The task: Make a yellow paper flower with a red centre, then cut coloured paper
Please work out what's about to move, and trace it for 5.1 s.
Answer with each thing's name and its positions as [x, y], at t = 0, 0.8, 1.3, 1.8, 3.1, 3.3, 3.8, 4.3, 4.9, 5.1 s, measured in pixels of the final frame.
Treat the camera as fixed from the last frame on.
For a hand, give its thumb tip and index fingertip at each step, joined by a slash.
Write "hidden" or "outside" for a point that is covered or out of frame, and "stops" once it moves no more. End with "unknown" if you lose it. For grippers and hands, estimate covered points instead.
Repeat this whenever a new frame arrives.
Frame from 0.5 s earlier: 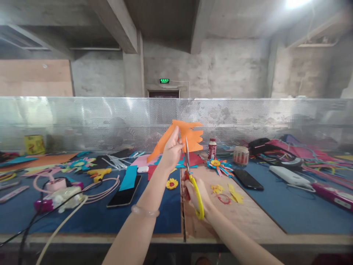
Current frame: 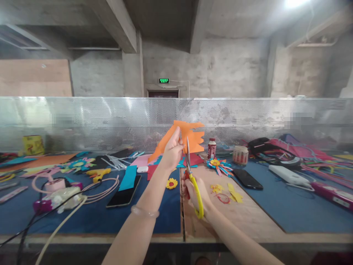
right hand: [185, 181]/[182, 180] [186, 179]/[183, 183] [186, 178]/[183, 183] [186, 178]/[185, 185] [187, 177]/[187, 187] [187, 178]/[187, 187] [187, 178]/[188, 188] [186, 175]/[189, 188] [184, 174]/[186, 187] [182, 175]/[186, 186]

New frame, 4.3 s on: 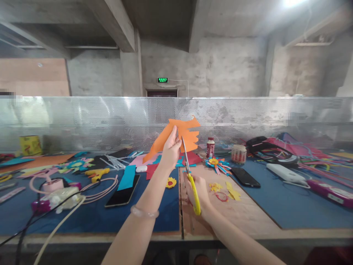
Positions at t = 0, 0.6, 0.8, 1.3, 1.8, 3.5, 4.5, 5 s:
orange paper sheet: [178, 134] [178, 134] [177, 134] [167, 137] [184, 140] [191, 144] [197, 157] [194, 183]
yellow and red handled scissors: [188, 174] [188, 174] [187, 174] [191, 174] [217, 180] [217, 189] [226, 195] [233, 209]
left hand: [182, 140]/[176, 125] [182, 140]/[175, 125] [180, 140]/[173, 125] [170, 137]/[163, 127] [184, 151]/[182, 133] [183, 156]/[187, 138] [195, 172]/[199, 151] [192, 191]/[194, 179]
right hand: [184, 174]/[187, 187] [182, 173]/[185, 185] [181, 174]/[184, 185] [181, 176]/[186, 186] [210, 178]/[211, 195] [215, 183]/[216, 210] [223, 185]/[230, 218] [226, 196]/[236, 240]

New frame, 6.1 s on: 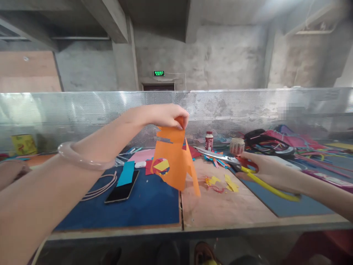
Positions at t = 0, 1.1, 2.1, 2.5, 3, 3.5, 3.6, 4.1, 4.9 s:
orange paper sheet: [174, 156] [185, 177] [188, 180] [186, 180] [185, 179] [185, 179] [185, 180] [185, 170] [183, 158]
yellow and red handled scissors: [242, 166] hidden [238, 168] [238, 168] [236, 167] [234, 168] [233, 169] [232, 164] [195, 147]
left hand: [180, 129]/[182, 130] [195, 143]/[198, 145] [197, 143]/[202, 147] [196, 143]/[201, 145] [196, 141]/[200, 144] [194, 144]/[198, 147] [193, 145]/[196, 148] [179, 140]/[182, 141] [177, 154]/[175, 156]

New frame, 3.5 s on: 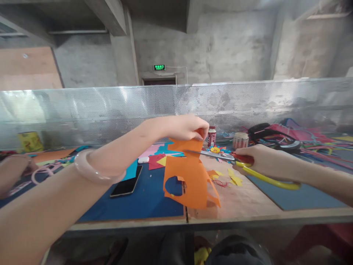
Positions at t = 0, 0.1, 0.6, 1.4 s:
orange paper sheet: [189, 174] [189, 175] [188, 165] [186, 153]
yellow and red handled scissors: [238, 162] [237, 163] [237, 158] [198, 142]
left hand: [198, 138]/[201, 141] [197, 139]/[200, 143] [181, 134]/[184, 136] [180, 149]/[177, 151]
right hand: [233, 163]/[244, 165] [232, 168]/[246, 168] [227, 164]/[239, 167] [187, 144]/[194, 147]

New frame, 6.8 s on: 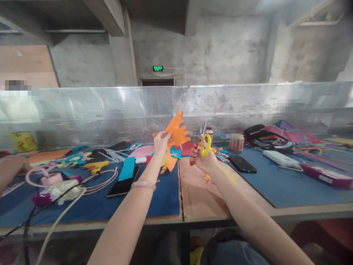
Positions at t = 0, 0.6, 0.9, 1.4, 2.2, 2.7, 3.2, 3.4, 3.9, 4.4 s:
orange paper sheet: [173, 136] [173, 125] [166, 125] [174, 129] stops
yellow and red handled scissors: [202, 143] [191, 155] [187, 157] [188, 157] stops
left hand: [171, 133]/[169, 132] [172, 119]/[171, 118] [164, 118]/[161, 117] [175, 123]/[173, 122] [177, 124]/[176, 123] stops
right hand: [199, 144]/[199, 150] [187, 161]/[186, 160] [186, 165]/[183, 162] [186, 165]/[182, 164] [186, 164]/[182, 163] [187, 164]/[182, 164] [185, 163]/[186, 167] [186, 163]/[185, 166] stops

